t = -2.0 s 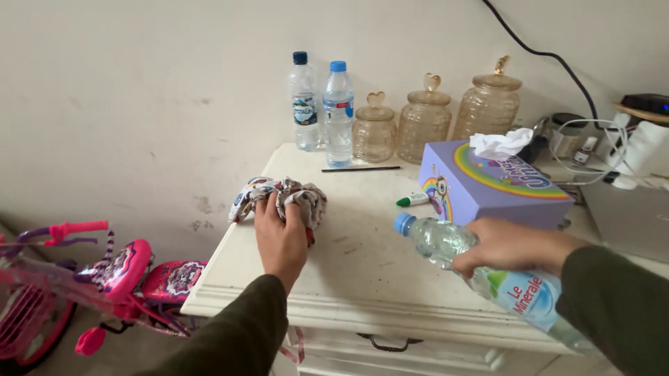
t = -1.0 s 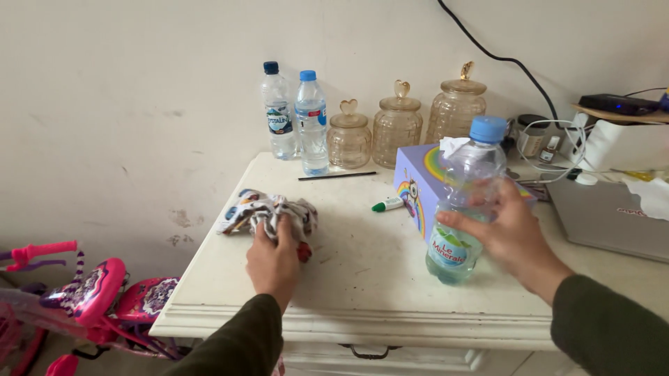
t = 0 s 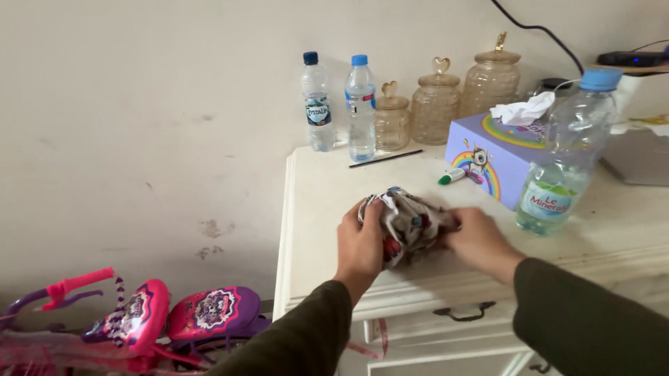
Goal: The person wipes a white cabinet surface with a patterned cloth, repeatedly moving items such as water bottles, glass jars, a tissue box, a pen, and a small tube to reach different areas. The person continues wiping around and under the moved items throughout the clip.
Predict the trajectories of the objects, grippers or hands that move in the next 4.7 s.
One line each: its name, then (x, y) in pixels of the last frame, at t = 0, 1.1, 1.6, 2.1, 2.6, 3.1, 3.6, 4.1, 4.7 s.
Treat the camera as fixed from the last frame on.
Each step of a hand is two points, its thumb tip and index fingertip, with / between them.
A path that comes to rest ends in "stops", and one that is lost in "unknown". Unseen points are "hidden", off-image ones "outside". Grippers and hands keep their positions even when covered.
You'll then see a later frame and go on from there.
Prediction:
cartoon-patterned cloth: (406, 225) (433, 229) (432, 247) (442, 227) (410, 225) (479, 236) (447, 235) (436, 224) (424, 251)
left hand: (378, 202)/(386, 208) (335, 238)/(318, 223) (338, 234)/(323, 220) (338, 228)/(324, 220) (340, 231)/(322, 217) (339, 232)/(324, 219) (337, 234)/(320, 220) (342, 231)/(326, 218) (338, 230)/(321, 220)
right hand: (445, 237)/(442, 223) (407, 227)/(416, 195) (419, 255)/(408, 234) (409, 211)/(413, 192) (362, 225)/(357, 209) (442, 246)/(436, 222) (431, 245)/(411, 234) (407, 208)/(391, 202) (390, 243)/(375, 233)

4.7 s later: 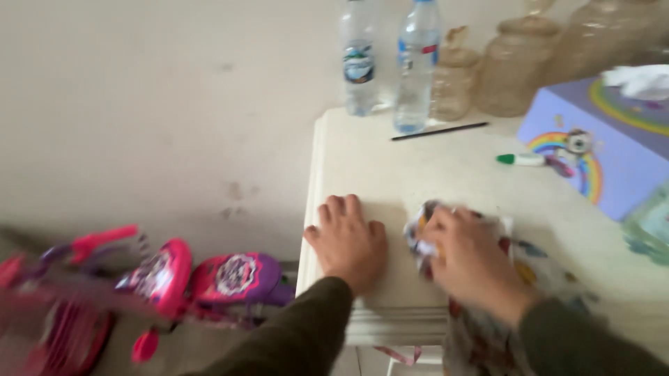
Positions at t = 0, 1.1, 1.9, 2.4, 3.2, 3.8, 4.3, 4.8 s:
cartoon-patterned cloth: (486, 266) (476, 276) (494, 261) (452, 292) (520, 321) (514, 321) (392, 326) (585, 356)
left hand: (372, 225)/(351, 208) (364, 219)/(348, 190) (359, 222)/(345, 197) (317, 224)/(313, 216) (336, 236)/(307, 217) (333, 237)/(305, 217) (324, 233)/(305, 215) (305, 245)/(292, 228)
right hand: (439, 248)/(420, 233) (441, 269)/(435, 253) (478, 205)/(474, 200) (408, 269)/(410, 244) (507, 279)/(496, 261) (491, 270)/(491, 261) (393, 294)/(381, 270) (563, 293)/(569, 295)

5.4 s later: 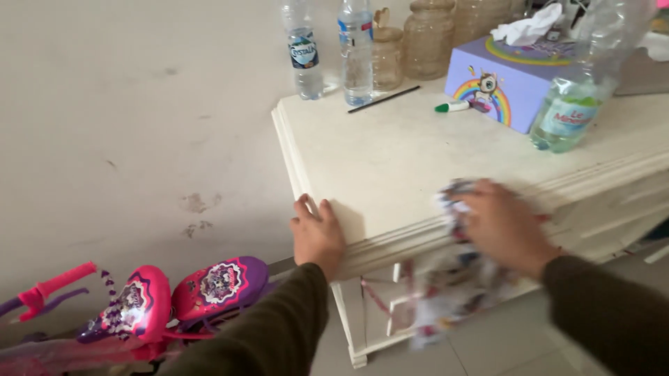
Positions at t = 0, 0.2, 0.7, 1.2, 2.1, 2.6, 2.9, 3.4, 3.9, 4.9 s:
cartoon-patterned cloth: (465, 256) (529, 238) (365, 269) (501, 235) (417, 248) (423, 249) (390, 228) (347, 177) (324, 125) (347, 120)
left hand: (323, 202)/(302, 197) (322, 202)/(302, 197) (315, 205)/(297, 196) (312, 206)/(297, 197) (320, 201)/(302, 194) (321, 202)/(304, 195) (312, 202)/(308, 193) (280, 169)/(290, 172) (264, 120)/(278, 127) (296, 112)/(289, 102)
right hand: (465, 216)/(455, 202) (501, 195)/(504, 192) (350, 247)/(344, 233) (478, 196)/(481, 203) (452, 201)/(425, 194) (449, 191)/(431, 185) (354, 246)/(345, 219) (318, 180)/(308, 168) (293, 127)/(291, 119) (319, 126)/(321, 115)

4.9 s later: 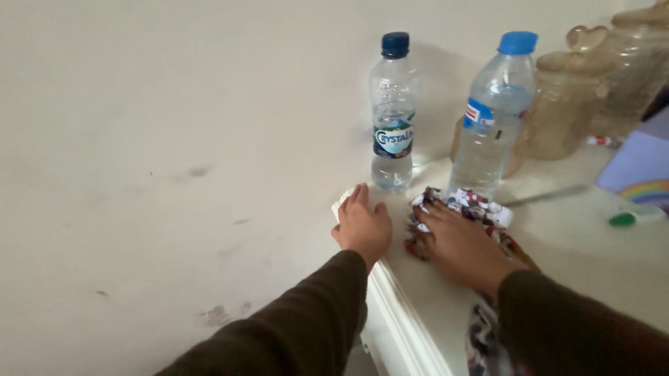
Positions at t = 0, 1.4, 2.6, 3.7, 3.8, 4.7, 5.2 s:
cartoon-patterned cloth: (470, 230) (568, 269) (540, 222) (411, 202) (419, 215) outside outside
water bottle with light blue cap and red-blue label: (493, 120) (465, 97) (465, 109) stops
thin black pen: (546, 195) (546, 195) (344, 191) (306, 224) (310, 223) (383, 343) outside
left hand: (381, 207)/(363, 186) (479, 164)/(430, 139) (376, 254)/(370, 248) (336, 267)/(332, 266) (339, 265)/(334, 264) outside outside
right hand: (422, 235)/(417, 211) (537, 262)/(528, 236) (496, 209)/(490, 192) (371, 236)/(362, 228) (374, 248)/(367, 240) outside outside

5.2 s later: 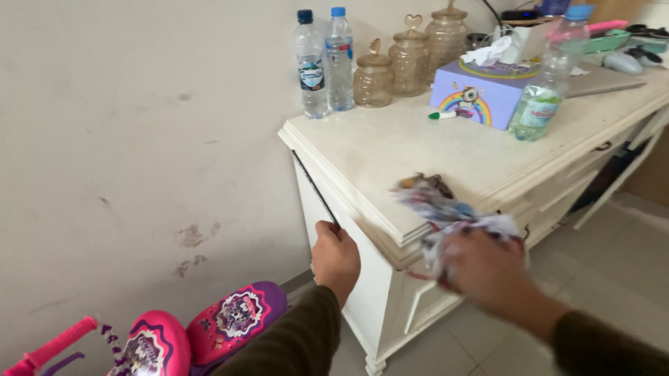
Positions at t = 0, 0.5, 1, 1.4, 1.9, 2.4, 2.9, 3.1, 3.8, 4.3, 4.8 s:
Le Minerale bottle with greenish liquid: (550, 78) (550, 78) (550, 78) (550, 78) (550, 78) (550, 78) (550, 78) (550, 78) (482, 47) (468, 46) (468, 51)
cartoon-patterned cloth: (460, 225) (515, 227) (512, 202) (486, 162) (397, 186) stops
thin black pen: (316, 191) (392, 157) (403, 140) stops
purple unicorn tissue box: (483, 92) (483, 92) (483, 92) (483, 92) (483, 92) (487, 78) (506, 75) (509, 71) stops
left hand: (342, 231)/(336, 230) (401, 197)/(394, 194) (419, 155)/(413, 152) (442, 89)/(429, 108) (466, 86)/(445, 67) (509, 76)/(469, 71) (512, 79)/(477, 62) (509, 72)/(471, 67) (404, 84)/(370, 61) (398, 80)/(359, 75) (408, 82)/(372, 73)
right hand: (449, 273)/(448, 264) (587, 197)/(542, 187) (585, 102)/(568, 117) (519, 63)/(500, 78) (560, 162)/(573, 172) (541, 74)/(541, 72) (542, 82)/(553, 70) (541, 122)/(529, 123) (465, 92)/(465, 84) (451, 89)/(452, 80) (459, 87)/(463, 70)

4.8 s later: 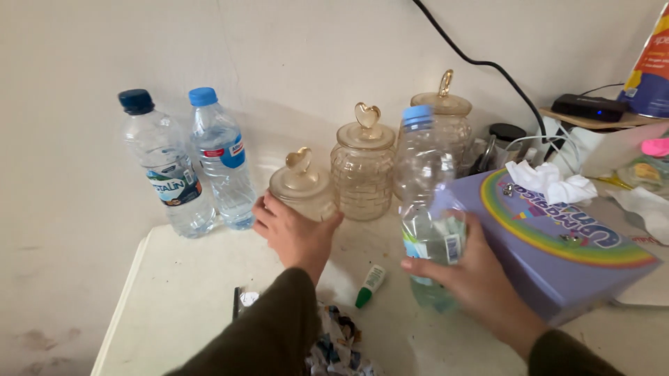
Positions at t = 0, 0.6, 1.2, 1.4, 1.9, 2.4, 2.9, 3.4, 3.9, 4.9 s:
Le Minerale bottle with greenish liquid: (429, 209) (431, 364) (449, 358) (474, 307) (469, 260) (468, 244) (500, 297) outside outside outside
small amber glass jar with heart lid: (301, 198) (169, 264) (170, 279) stops
medium amber glass jar with heart lid: (363, 171) (363, 171) (363, 171) (363, 171) (365, 161) (369, 163) (351, 171) (261, 263) outside outside
left hand: (338, 213)/(267, 191) (222, 271)/(109, 261) (221, 284)/(76, 291) (277, 226)/(140, 207) (389, 198)/(331, 162) (395, 186)/(334, 157) (388, 194)/(318, 159) (322, 304)/(190, 264) outside outside
right hand: (410, 263)/(441, 219) outside/(437, 291) (428, 372)/(434, 292) (450, 340)/(470, 274) (437, 307)/(460, 251) (440, 306)/(463, 237) (468, 334)/(477, 268) outside/(523, 333) outside outside/(558, 370)

